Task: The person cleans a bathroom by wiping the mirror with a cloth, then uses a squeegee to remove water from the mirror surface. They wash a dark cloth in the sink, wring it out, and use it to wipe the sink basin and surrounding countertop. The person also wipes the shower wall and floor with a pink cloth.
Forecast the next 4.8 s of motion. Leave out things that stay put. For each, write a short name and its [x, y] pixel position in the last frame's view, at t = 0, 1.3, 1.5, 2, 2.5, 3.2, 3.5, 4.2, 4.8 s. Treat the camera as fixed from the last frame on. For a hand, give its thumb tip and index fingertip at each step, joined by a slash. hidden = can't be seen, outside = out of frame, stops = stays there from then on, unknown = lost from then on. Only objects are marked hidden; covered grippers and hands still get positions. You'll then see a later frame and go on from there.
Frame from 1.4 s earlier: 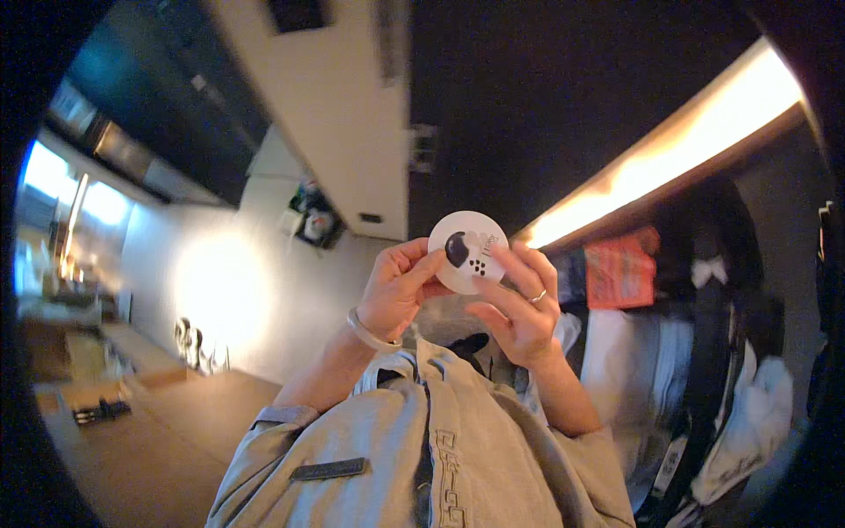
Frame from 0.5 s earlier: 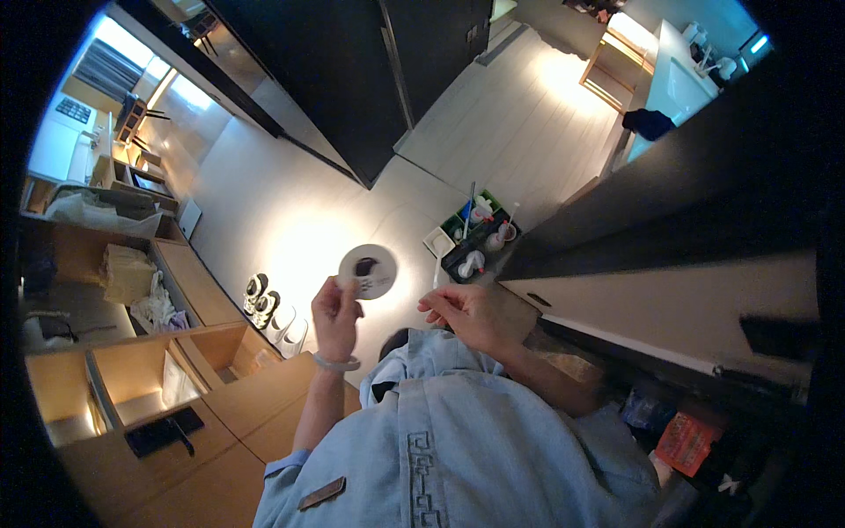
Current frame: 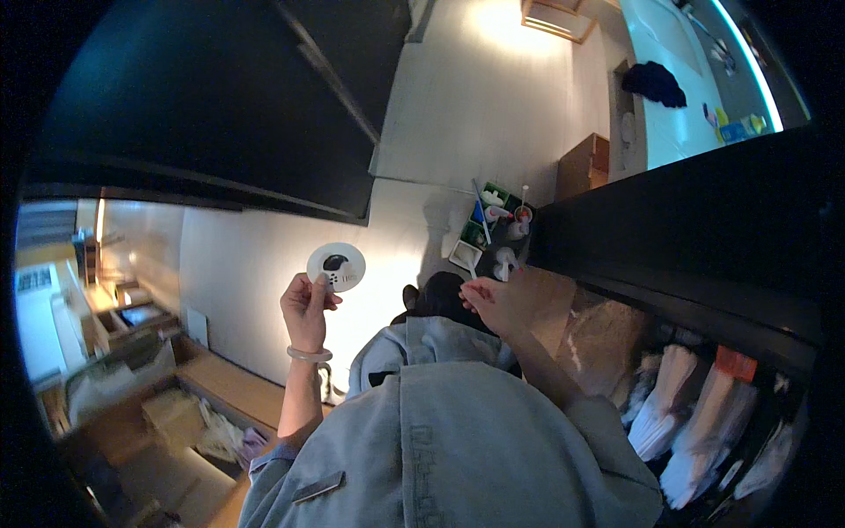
round white printed paper coaster: [335, 267] [416, 109] [442, 51] outside outside outside outside outside outside
fluffy white scrubber with handle: [492, 198] [491, 205] [524, 146] [682, 31] [666, 17] [634, 41] [665, 37] [657, 28] [695, 55]
left hand: [321, 275]/[326, 285] [410, 110]/[411, 113] [428, 56]/[428, 60] outside outside outside outside outside outside
right hand: [465, 289]/[462, 290] [496, 213]/[503, 222] [532, 160]/[526, 163] [697, 42]/[690, 43] [672, 26]/[672, 32] [633, 49]/[639, 56] [664, 44]/[668, 49] [654, 34]/[658, 40] [688, 60]/[690, 65]

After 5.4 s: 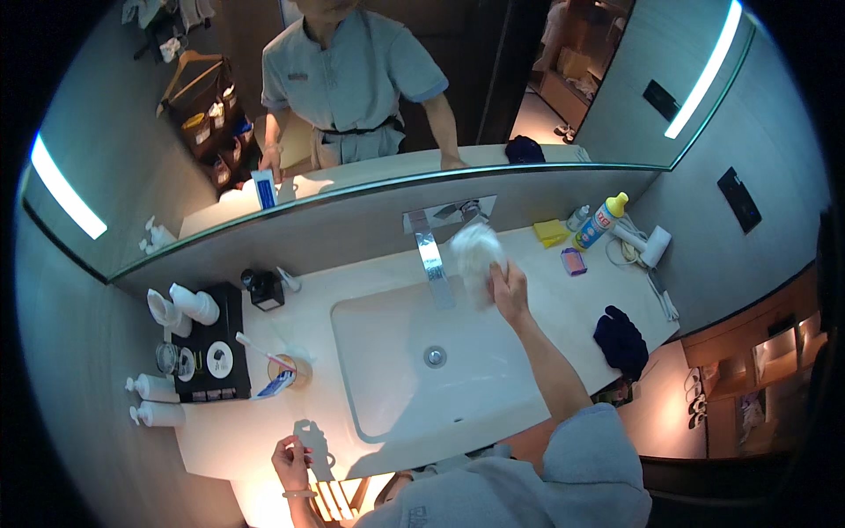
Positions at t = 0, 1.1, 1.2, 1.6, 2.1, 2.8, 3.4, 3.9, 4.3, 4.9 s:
fluffy white scrubber with handle: [478, 261] [476, 104] [542, 135] [461, 160] [221, 162] [447, 272] [399, 405] [466, 374] [507, 332] [482, 325]
left hand: [297, 441]/[298, 439] [355, 414]/[353, 404] [366, 406]/[365, 396] [420, 391]/[417, 379] [357, 439]/[353, 428] [388, 471]/[381, 461] [402, 519]/[396, 515] [408, 506]/[402, 500] [402, 511]/[397, 504] [400, 510]/[395, 503]
right hand: [484, 263]/[484, 268] [551, 146]/[555, 141] [582, 156]/[580, 150] [475, 191]/[471, 165] [237, 194]/[203, 172] [462, 285]/[463, 275] [404, 404]/[399, 391] [470, 377]/[474, 366] [515, 345]/[513, 340] [473, 335]/[470, 325]

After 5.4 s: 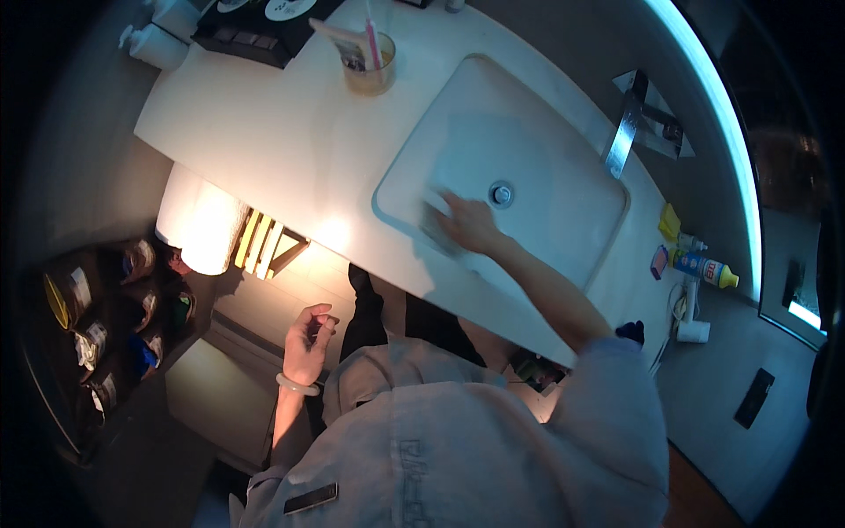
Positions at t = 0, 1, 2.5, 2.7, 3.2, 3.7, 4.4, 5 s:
fluffy white scrubber with handle: [442, 222] [468, 224] [232, 437] [215, 450] [159, 426] [150, 464] [105, 435] [98, 481]
left hand: [331, 322]/[331, 310] [435, 242]/[438, 221] [241, 443]/[229, 438] [220, 454]/[204, 445] [174, 458]/[165, 457] [147, 484]/[145, 483] [159, 489]/[158, 489] [143, 485]/[140, 483]
right hand: [438, 213]/[443, 198] [509, 218]/[510, 197] [258, 424]/[224, 414] [226, 453]/[209, 444] [153, 426]/[155, 421] [147, 446]/[148, 442] [109, 438]/[106, 434] [99, 481]/[98, 477]

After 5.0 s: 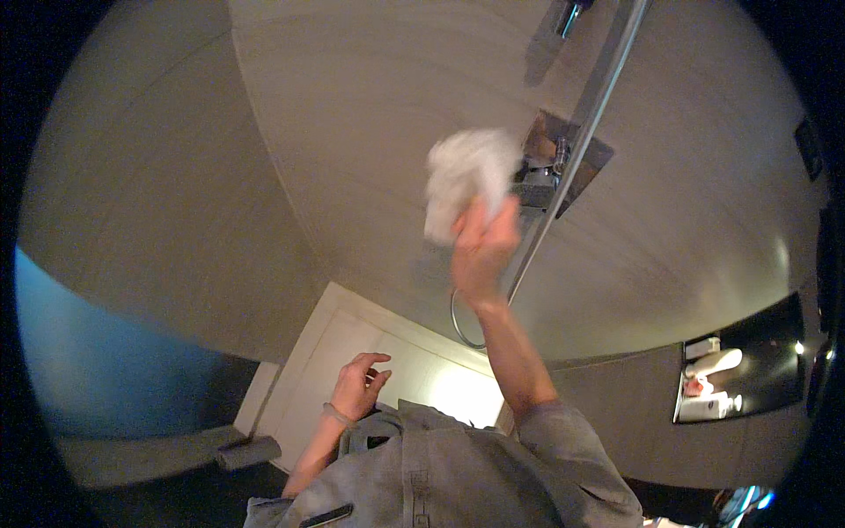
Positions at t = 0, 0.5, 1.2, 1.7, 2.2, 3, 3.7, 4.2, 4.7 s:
fluffy white scrubber with handle: [467, 182] [579, 150] [446, 311] [510, 450] [414, 517] outside outside outside outside
left hand: [387, 376]/[386, 361] [356, 335]/[358, 319] [368, 349]/[377, 338] [474, 402]/[485, 395] [517, 422]/[530, 421] outside outside outside outside
right hand: [482, 203]/[485, 202] [606, 146]/[592, 159] [442, 318]/[450, 317] [500, 453]/[508, 454] [421, 514]/[416, 521] outside outside outside outside

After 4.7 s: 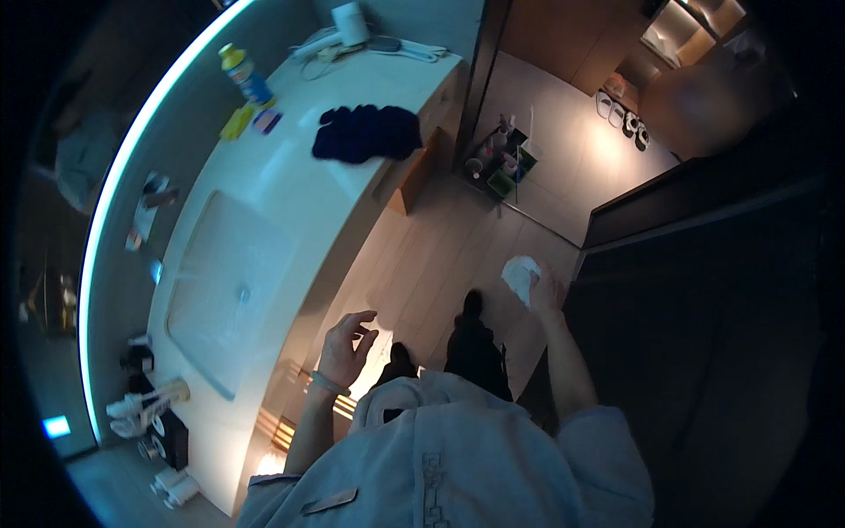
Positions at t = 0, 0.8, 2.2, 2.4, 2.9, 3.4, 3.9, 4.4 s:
fluffy white scrubber with handle: [522, 279] [507, 194] hidden hidden hidden hidden hidden hidden
blue squeegee: hidden [523, 183] [418, 173] [460, 78] [179, 96] [75, 330] hidden outside
dark navy cloth: [367, 133] [367, 133] [367, 133] [369, 129] [321, 204] [242, 345] [240, 323] [211, 338]
left hand: [373, 332]/[371, 313] [361, 185]/[334, 182] [421, 170]/[419, 147] [399, 126]/[386, 97] [300, 228]/[293, 206] [235, 381]/[227, 350] [211, 340]/[214, 308] [153, 354]/[151, 319]
right hand: [534, 276]/[538, 264] [495, 197]/[492, 191] [433, 160]/[429, 140] [447, 91]/[449, 88] [191, 74]/[162, 74] [66, 316]/[67, 322] unknown

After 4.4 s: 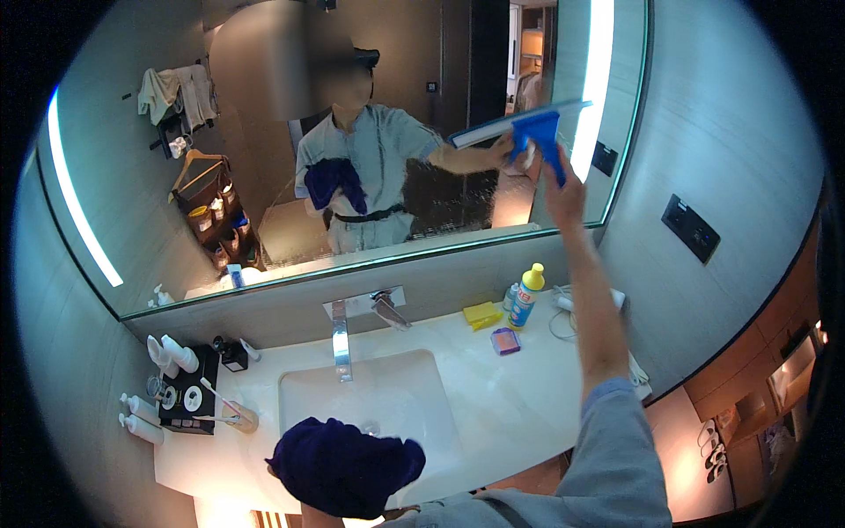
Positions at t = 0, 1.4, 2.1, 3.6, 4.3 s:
blue squeegee: [537, 132] [434, 70] [378, 317] [281, 325] [580, 488]
dark navy cloth: [343, 466] [349, 416] [344, 395] [287, 429] [386, 424]
left hand: [294, 442]/[311, 411] [289, 409]/[331, 384] [290, 387]/[328, 364] [239, 426]/[269, 403] [355, 409]/[394, 396]
right hand: [546, 164]/[561, 141] [418, 106]/[446, 69] [387, 354]/[394, 318] [286, 371]/[291, 332] [561, 500]/[562, 496]

